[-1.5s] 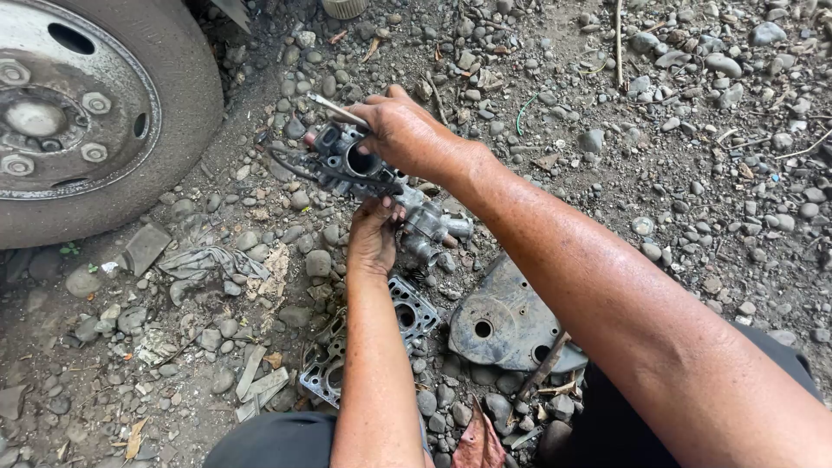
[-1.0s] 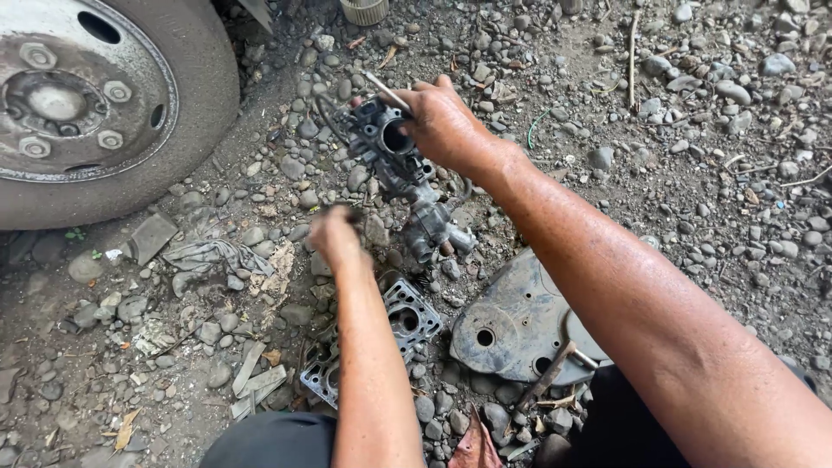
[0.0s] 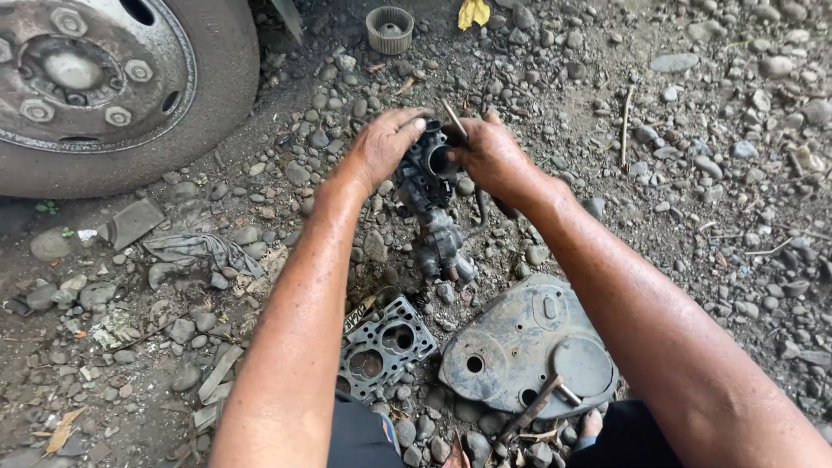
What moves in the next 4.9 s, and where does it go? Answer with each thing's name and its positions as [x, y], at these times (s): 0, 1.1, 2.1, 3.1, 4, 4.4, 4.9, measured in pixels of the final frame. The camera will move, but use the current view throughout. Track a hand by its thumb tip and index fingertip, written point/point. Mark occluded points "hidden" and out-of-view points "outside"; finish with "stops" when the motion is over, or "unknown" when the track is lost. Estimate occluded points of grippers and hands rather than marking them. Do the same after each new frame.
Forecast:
grey metal intake manifold with throttle body and hoses: [429, 189] [432, 190] [422, 203] [418, 188] [413, 199] [432, 190] [426, 197]
screwdriver with orange and black handle: [463, 133] [492, 149] [488, 165] [495, 163] [484, 178] [508, 117] [469, 134]
left hand: [423, 127]/[430, 114] [410, 150]/[412, 115] [388, 154]/[409, 122] [401, 114]/[398, 116] [398, 116]/[393, 126] [416, 118]/[407, 130] [398, 121]/[386, 92]
right hand: [445, 161]/[443, 148] [464, 160]/[446, 133] [459, 164]/[458, 157] [458, 154]/[442, 108] [455, 160]/[442, 144] [485, 70]/[487, 61] [456, 99]/[436, 85]

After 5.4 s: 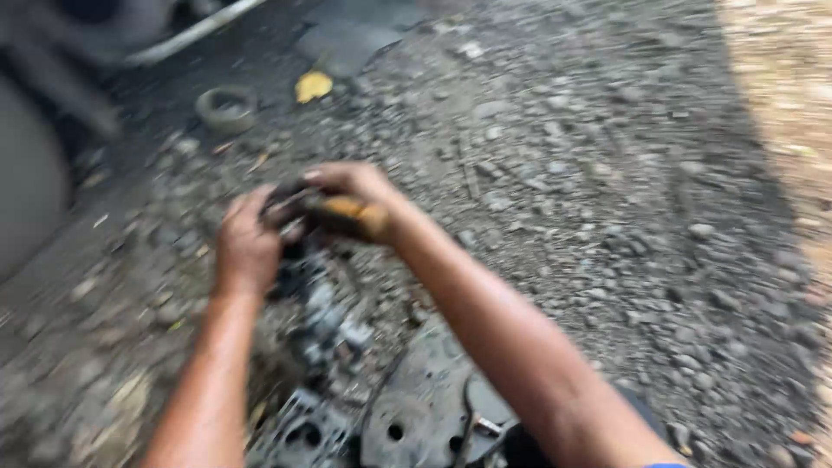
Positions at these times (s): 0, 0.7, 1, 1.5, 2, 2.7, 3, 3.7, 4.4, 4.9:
grey metal intake manifold with throttle body and hoses: [306, 286] [287, 277] [300, 275] [299, 271] [272, 279] [271, 277] [275, 273] [261, 279] [276, 265] [278, 268]
screwdriver with orange and black handle: [331, 212] [234, 172] [216, 203] [242, 227] [261, 263] [266, 265] [245, 252] [271, 250] [297, 246] [303, 232]
left hand: [273, 216]/[277, 188] [262, 197]/[261, 185] [285, 208]/[291, 199] [290, 210]/[289, 193] [254, 200]/[260, 183] [246, 202]/[246, 180] [246, 195]/[242, 180] [223, 197]/[231, 184] [247, 188]/[249, 186] [254, 188]/[249, 218]
right hand: [308, 187]/[303, 185] [239, 204]/[224, 143] [240, 240]/[224, 190] [271, 249]/[233, 218] [277, 260]/[216, 270] [278, 268]/[227, 277] [255, 260]/[222, 248] [256, 259]/[233, 259] [278, 257]/[258, 251] [290, 251]/[262, 244]

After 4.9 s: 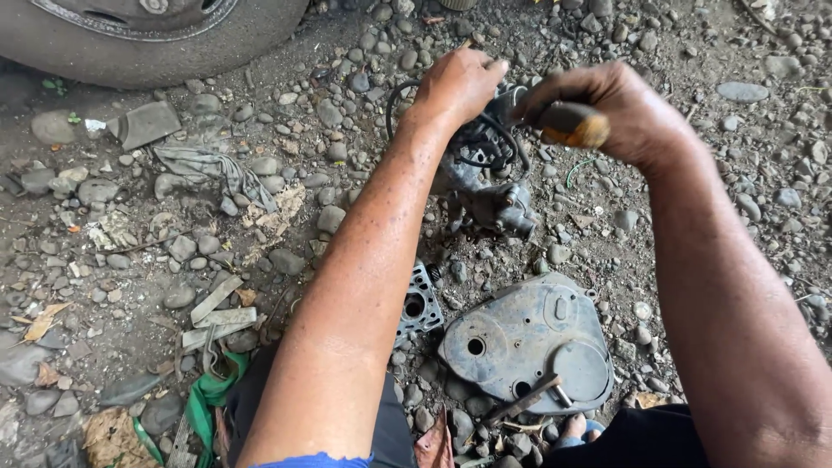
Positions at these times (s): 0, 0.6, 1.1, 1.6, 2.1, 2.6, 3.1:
grey metal intake manifold with throttle body and hoses: [481, 153] [477, 148] [489, 153] [485, 149] [470, 154] [480, 162] [512, 159]
screwdriver with orange and black handle: [562, 121] [579, 97] [545, 82] [543, 94] [535, 95] [549, 94] [576, 92]
left hand: [502, 64]/[485, 92] [475, 76]/[491, 56] [507, 81]/[513, 64] [486, 68]/[499, 62] [447, 102]/[447, 59] [472, 120]/[489, 87] [504, 110]/[522, 83]
right hand: [535, 135]/[515, 116] [553, 114]/[531, 92] [536, 118]/[544, 77] [530, 132]/[523, 88] [525, 133]/[516, 91] [537, 137]/[526, 104] [570, 131]/[555, 101]

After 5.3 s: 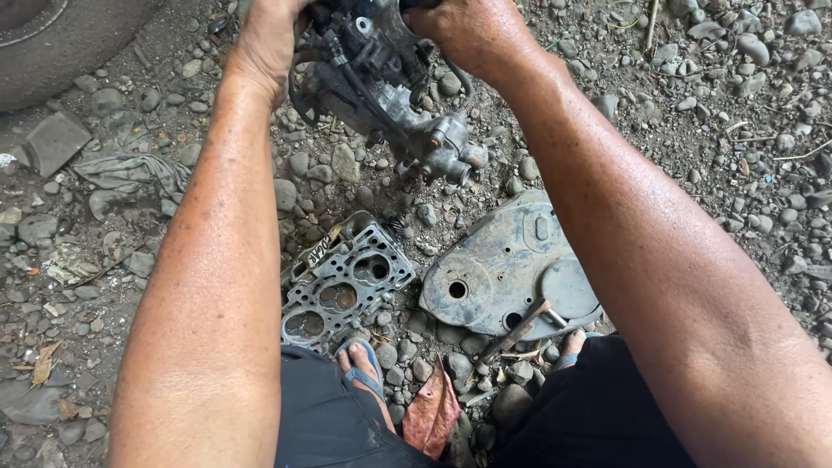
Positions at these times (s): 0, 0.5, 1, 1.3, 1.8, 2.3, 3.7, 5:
grey metal intake manifold with throttle body and hoses: [377, 81] [375, 76] [366, 88] [368, 91] [368, 90] [381, 82] [416, 79] [438, 72]
right hand: [456, 17]/[428, 18] [406, 28]/[423, 6] [393, 30]/outside [391, 34]/outside [386, 38]/outside [388, 31]/outside [407, 13]/outside [430, 37]/outside

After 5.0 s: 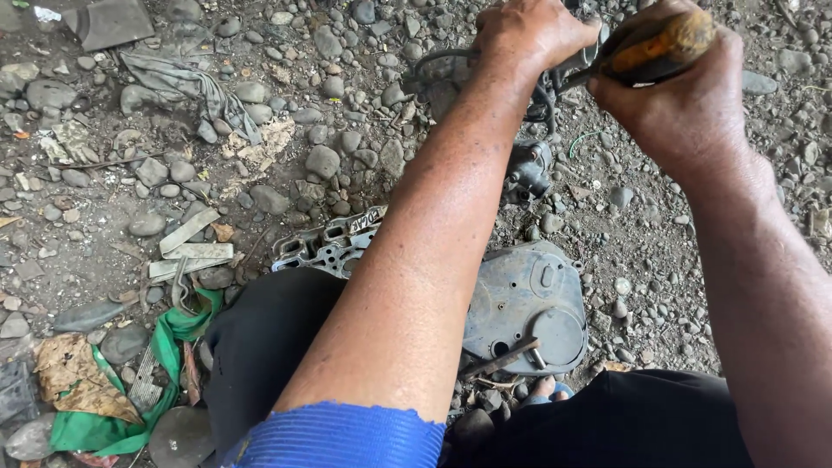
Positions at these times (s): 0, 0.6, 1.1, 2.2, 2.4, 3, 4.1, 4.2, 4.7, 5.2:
grey metal intake manifold with throttle body and hoses: [539, 110] [543, 89] [490, 98] [474, 104] [465, 105] [467, 104] [472, 102] [473, 101] [480, 103] [486, 99]
screwdriver with orange and black handle: [637, 55] [521, 190] [678, 53] [619, 84] [609, 78] [585, 92] [611, 85] [624, 79] [638, 64] [645, 62]
left hand: [604, 22]/[557, 12] [590, 15]/[540, 3] [545, 32]/outside [485, 28]/outside [471, 27]/outside [469, 26]/outside [479, 24]/outside [479, 21]/outside [500, 26]/outside [510, 25]/outside
right hand: [596, 77]/[618, 38] [533, 203]/[513, 187] [642, 79]/[708, 29] [588, 107]/[610, 67] [579, 100]/[604, 59] [560, 108]/[563, 79] [584, 96]/[578, 86] [588, 94]/[591, 76] [583, 86]/[605, 45] [589, 83]/[610, 45]

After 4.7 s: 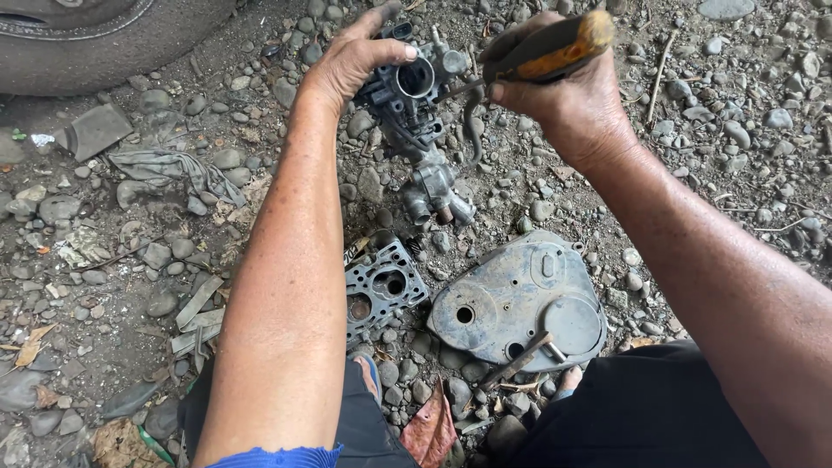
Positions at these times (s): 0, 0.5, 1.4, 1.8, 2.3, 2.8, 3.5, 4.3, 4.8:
grey metal intake manifold with throttle body and hoses: [416, 125] [419, 121] [425, 117] [442, 114] [454, 115] [421, 121] [415, 142] [417, 141] [433, 136]
screwdriver with orange and black handle: [530, 62] [536, 59] [506, 102] [523, 72] [518, 72] [546, 62] [481, 48] [476, 55] [476, 44]
left hand: [405, 53]/[402, 1] [413, 51]/[405, 1] [430, 33]/[408, 28] [473, 35]/[446, 7] [481, 32]/[428, 7] [420, 47]/[412, 15] [428, 30]/[436, 31] [442, 28]/[438, 35] [451, 15]/[416, 25]
right hand: [484, 97]/[495, 52] [489, 93]/[498, 52] [501, 127]/[495, 103] [492, 88]/[516, 64] [487, 96]/[508, 67] [520, 69]/[537, 49] [447, 79]/[464, 53] [450, 78]/[454, 51] [455, 78]/[467, 49]

